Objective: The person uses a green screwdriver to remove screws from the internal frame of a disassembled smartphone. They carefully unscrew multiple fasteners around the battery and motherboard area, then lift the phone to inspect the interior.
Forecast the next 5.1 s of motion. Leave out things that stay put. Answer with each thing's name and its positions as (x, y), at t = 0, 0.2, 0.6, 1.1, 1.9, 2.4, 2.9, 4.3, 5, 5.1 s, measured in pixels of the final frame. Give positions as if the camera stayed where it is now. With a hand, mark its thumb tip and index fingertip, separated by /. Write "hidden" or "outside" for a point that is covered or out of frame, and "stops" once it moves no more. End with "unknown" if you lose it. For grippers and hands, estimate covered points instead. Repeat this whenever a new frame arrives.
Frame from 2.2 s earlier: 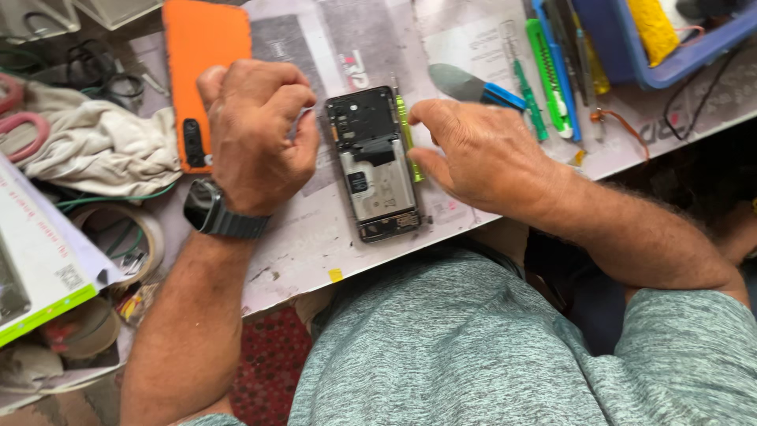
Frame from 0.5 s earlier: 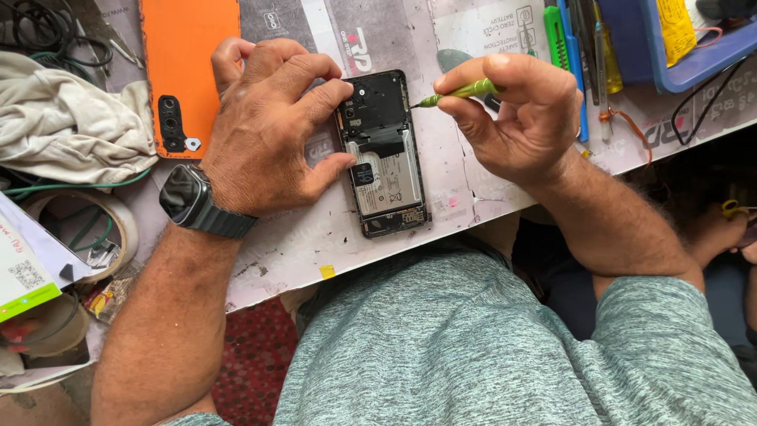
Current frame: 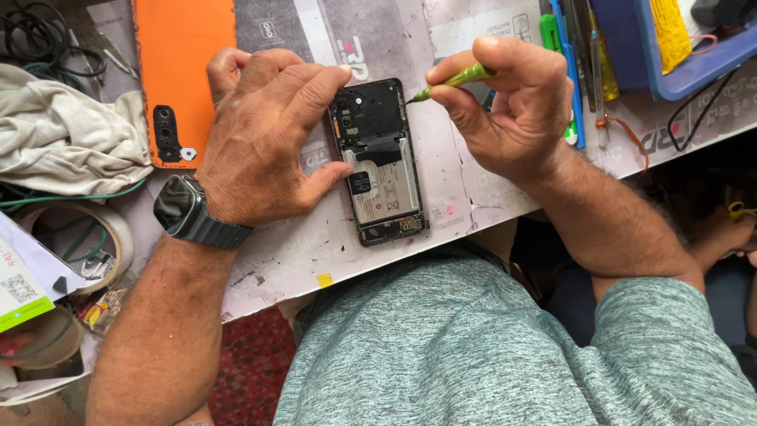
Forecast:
green precision screwdriver: (464, 78) (466, 72) (460, 77) (430, 93) (434, 83) (432, 94) (431, 85) (432, 94) (426, 102) (433, 94)
left hand: (346, 171)/(346, 73) (348, 169)/(347, 73) (349, 168)/(346, 70) (347, 168)/(345, 71) (348, 168)/(347, 71) (348, 169)/(345, 71) (346, 169)/(346, 70) (348, 169)/(346, 71) (344, 169)/(342, 69) (343, 167)/(327, 58)
right hand: (439, 97)/(485, 50) (442, 93)/(489, 44) (433, 98)/(475, 47) (427, 100)/(422, 74) (442, 94)/(437, 68) (436, 109)/(442, 86) (435, 99)/(433, 75) (435, 106)/(434, 86) (434, 113)/(439, 90) (438, 106)/(437, 80)

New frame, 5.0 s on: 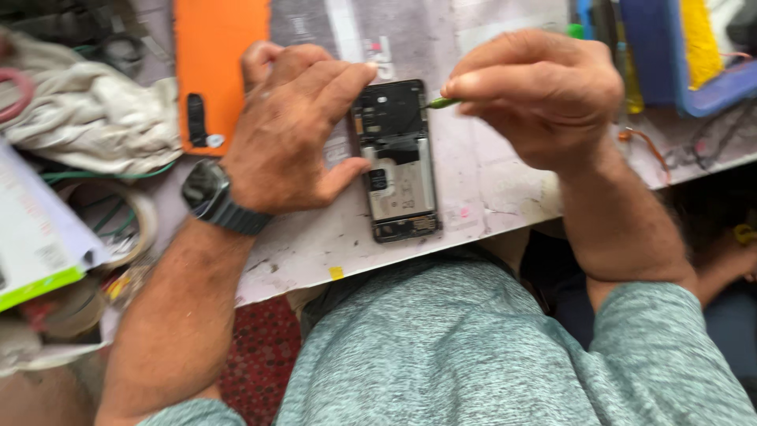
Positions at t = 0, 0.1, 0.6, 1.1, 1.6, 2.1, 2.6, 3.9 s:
green precision screwdriver: (451, 101) (460, 92) (456, 98) (463, 94) (480, 76) (473, 79) (459, 104) (489, 58)
left hand: (364, 164)/(371, 66) (363, 161)/(359, 54) (289, 87)/(246, 14) (290, 93)/(290, 35) (299, 99)/(302, 47) (299, 102)/(303, 48) (378, 147)/(368, 108) (361, 144)/(364, 112)
right hand: (457, 112)/(464, 90) (463, 105)/(464, 80) (462, 118)/(464, 92) (462, 114)/(468, 83) (477, 85)/(484, 44) (469, 88)/(475, 54) (474, 117)/(490, 69) (480, 67)/(506, 27)

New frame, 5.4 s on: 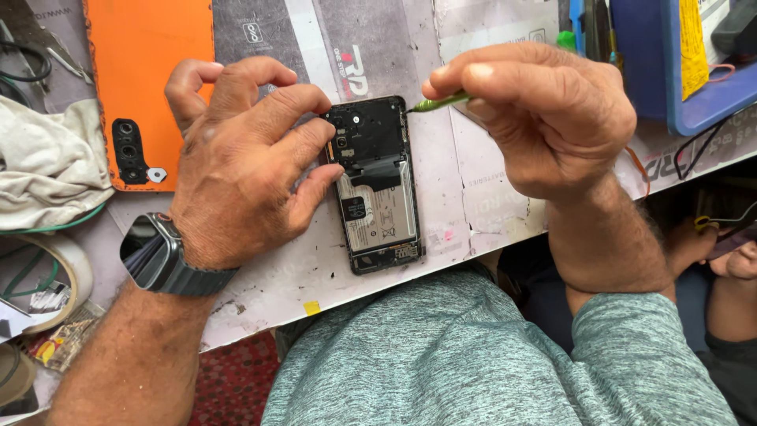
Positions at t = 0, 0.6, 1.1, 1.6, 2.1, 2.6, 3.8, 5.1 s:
green precision screwdriver: (458, 98) (452, 99) (476, 100) (459, 93) (462, 89) (466, 101) (373, 115) (377, 117)
left hand: (333, 174)/(327, 138) (333, 174)/(327, 139) (336, 176)/(329, 141) (335, 178)/(328, 143) (336, 178)/(328, 141) (338, 174)/(325, 72) (343, 178)/(300, 65) (341, 180)/(315, 62)
right hand: (443, 136)/(458, 112) (482, 107)/(481, 82) (498, 111)/(516, 74) (481, 108)/(505, 66) (487, 101)/(512, 55) (501, 113)/(538, 67) (401, 129)/(426, 80) (401, 130)/(432, 77)

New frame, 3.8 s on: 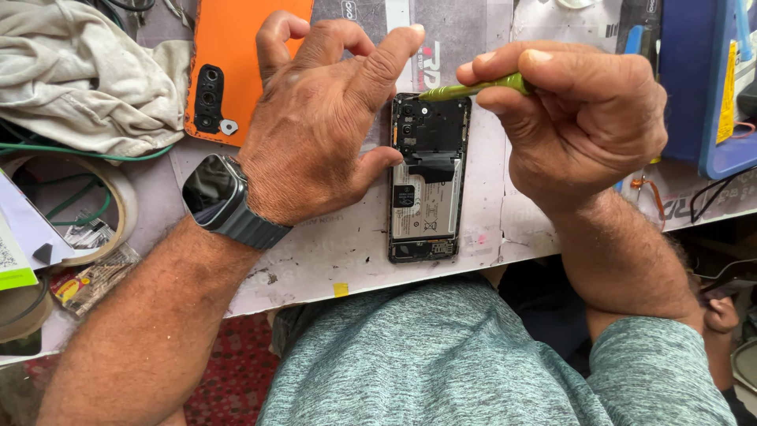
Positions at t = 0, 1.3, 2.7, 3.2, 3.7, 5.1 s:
green precision screwdriver: (475, 86) (482, 87) (470, 104) (442, 131) (444, 119) (485, 122)
left hand: (400, 155)/(408, 34) (399, 157)/(421, 34) (398, 158)/(422, 36) (396, 159)/(420, 41) (397, 151)/(410, 39) (395, 152)/(390, 131)
right hand: (497, 104)/(539, 60) (501, 103)/(548, 57) (493, 120)/(528, 72) (465, 156)/(482, 127) (451, 137)/(465, 117) (487, 136)/(538, 73)

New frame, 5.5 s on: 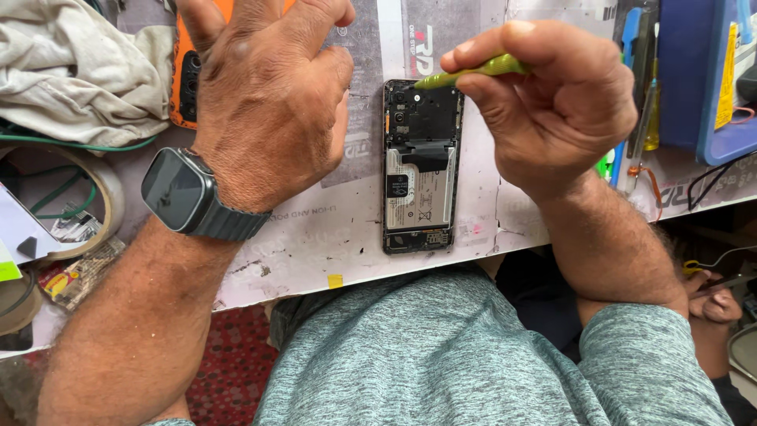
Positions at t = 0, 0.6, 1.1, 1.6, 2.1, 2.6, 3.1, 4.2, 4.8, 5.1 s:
green precision screwdriver: (473, 72) (462, 79) (457, 78) (461, 76) (473, 71) (479, 67) (470, 90) (445, 128) (421, 149) (416, 154)
left hand: (312, 94)/(325, 87) (356, 114)/(354, 84) (379, 139)/(369, 94) (377, 141)/(366, 104) (375, 139)/(362, 105) (377, 141)/(364, 103) (375, 128)/(371, 103) (376, 156)/(372, 115) (375, 155)/(376, 107) (374, 153)/(374, 107)
right hand: (473, 84)/(520, 31) (460, 91)/(498, 39) (456, 96)/(492, 44) (462, 93)/(515, 35) (469, 91)/(533, 26) (475, 88)/(542, 23) (472, 107)/(545, 37) (445, 147)/(481, 95) (432, 183)/(444, 151) (420, 194)/(425, 172)

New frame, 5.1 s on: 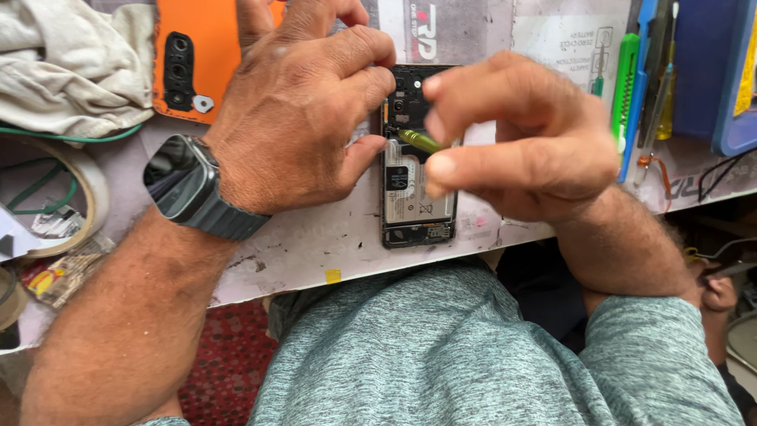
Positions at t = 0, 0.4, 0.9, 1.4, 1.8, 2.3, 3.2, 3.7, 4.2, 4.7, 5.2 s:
green precision screwdriver: (428, 144) (427, 134) (416, 132) (412, 129) (413, 135) (441, 128) (454, 126) (461, 131) (452, 129) (460, 133) (462, 131)
right hand: (431, 187)/(438, 164) (437, 150)/(448, 125) (433, 144)/(441, 124) (444, 143)/(444, 125) (440, 147)/(440, 128) (452, 143)/(461, 118) (447, 135)/(460, 103) (453, 135)/(475, 103) (449, 136)/(464, 105) (456, 135)/(479, 103) (421, 144)/(453, 97)

